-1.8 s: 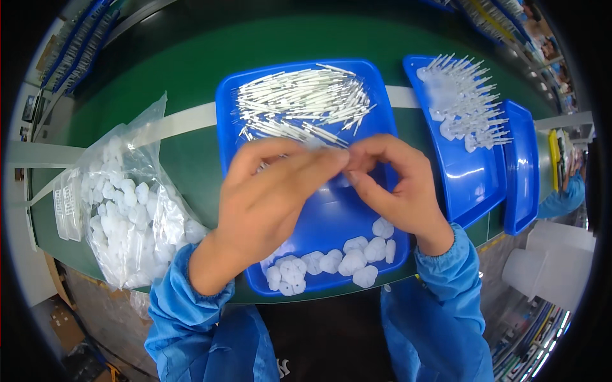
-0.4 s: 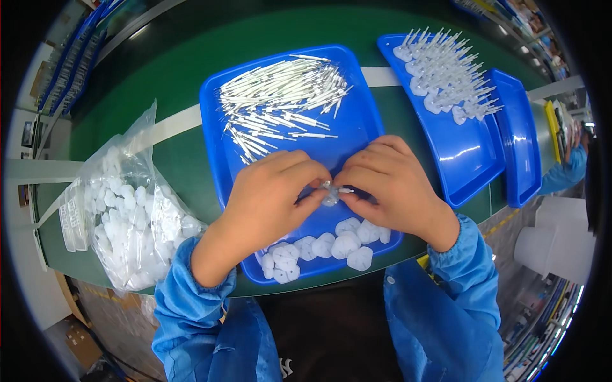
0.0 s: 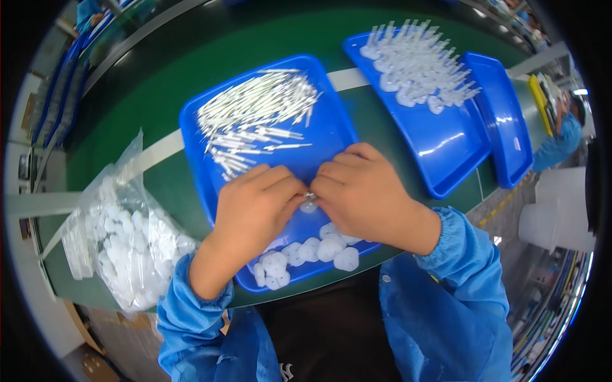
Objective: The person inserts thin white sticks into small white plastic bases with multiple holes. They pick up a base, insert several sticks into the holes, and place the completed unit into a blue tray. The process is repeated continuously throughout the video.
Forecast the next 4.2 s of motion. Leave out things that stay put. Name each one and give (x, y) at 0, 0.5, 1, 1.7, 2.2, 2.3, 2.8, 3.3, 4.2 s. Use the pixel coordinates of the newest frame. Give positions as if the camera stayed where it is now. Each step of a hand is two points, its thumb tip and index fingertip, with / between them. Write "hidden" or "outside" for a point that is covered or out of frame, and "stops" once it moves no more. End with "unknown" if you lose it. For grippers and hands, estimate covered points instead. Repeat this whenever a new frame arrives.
white plastic base fitted with sticks: (308, 203) (421, 120) (422, 109) stops
white plastic base with holes: hidden (263, 250) (263, 250) (263, 250) (263, 250) (259, 253) (232, 142) (224, 137) (241, 149)
thin white stick: hidden hidden hidden hidden (294, 142) (291, 146) (277, 142) (283, 145) (291, 146)
left hand: (295, 200)/(297, 192) (263, 210)/(272, 196) (255, 208)/(272, 197) (260, 204)/(277, 190) (252, 247)/(265, 219) (255, 251)/(266, 227) (241, 148)/(240, 124) (242, 150)/(237, 122) (253, 160)/(250, 128)
right hand: (324, 199)/(322, 195) (427, 132)/(431, 129) (422, 139)/(426, 122) (409, 139)/(412, 131) (302, 141)/(300, 136) (292, 148)/(294, 140) (272, 151)/(264, 136) (276, 152)/(271, 138) (272, 151)/(277, 144)

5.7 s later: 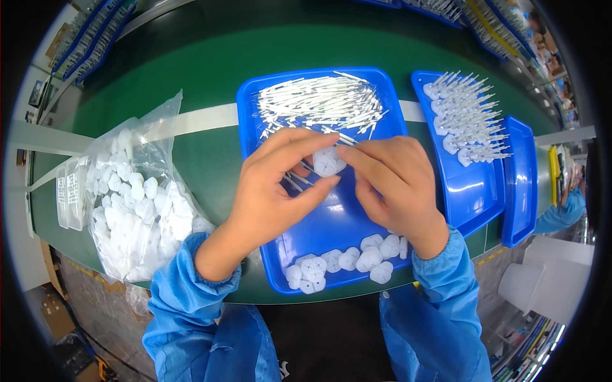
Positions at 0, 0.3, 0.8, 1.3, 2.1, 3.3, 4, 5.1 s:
white plastic base with holes: (328, 161) (327, 163) (275, 127) (307, 143) (306, 139) (319, 160) (313, 157) (307, 143)
thin white stick: hidden hidden (302, 161) (325, 181) (324, 172) (341, 190) hidden (316, 180)
thin white stick: hidden hidden hidden (343, 157) (337, 156) (352, 170) hidden (334, 174)
left hand: (325, 182)/(333, 137) (322, 179)/(332, 135) (281, 133)/(281, 104) (306, 156)/(313, 123) (302, 155)/(310, 126) (314, 177)/(323, 146) (322, 182)/(322, 137) (296, 169)/(322, 118)
right hand: (362, 173)/(342, 152) (366, 188)/(351, 174) (311, 180)/(312, 177) (348, 167)/(349, 155) (342, 171)/(341, 157) (333, 168)/(338, 165) (358, 177)/(333, 153) (342, 163)/(341, 147)

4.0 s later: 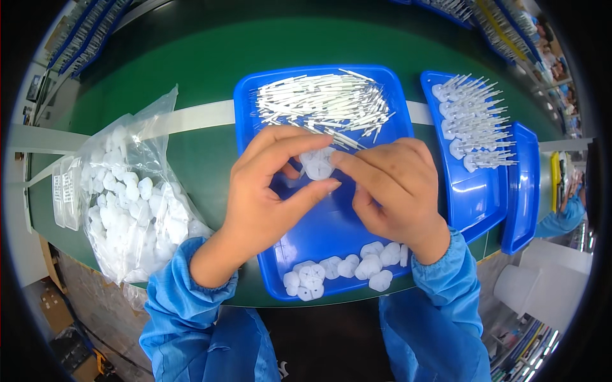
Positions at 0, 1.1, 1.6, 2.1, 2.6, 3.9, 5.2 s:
white plastic base with holes: (318, 162) (312, 146) (308, 144) (318, 150) (325, 161) (325, 163) (349, 219)
thin white stick: hidden (319, 185) (312, 188) (331, 187) (339, 193) hidden hidden
thin white stick: hidden (339, 179) (326, 183) (336, 183) (343, 191) hidden hidden
left hand: (325, 187)/(327, 140) (297, 172)/(328, 120) (299, 166)/(318, 123) (302, 168)/(322, 135) (312, 176)/(331, 144) (325, 185)/(331, 140) (335, 216)/(346, 203)
right hand: (363, 183)/(338, 159) (347, 168)/(347, 152) (345, 178)/(341, 159) (341, 169)/(347, 161) (342, 170)/(348, 169) (367, 190)/(339, 175) (364, 218)/(364, 215)

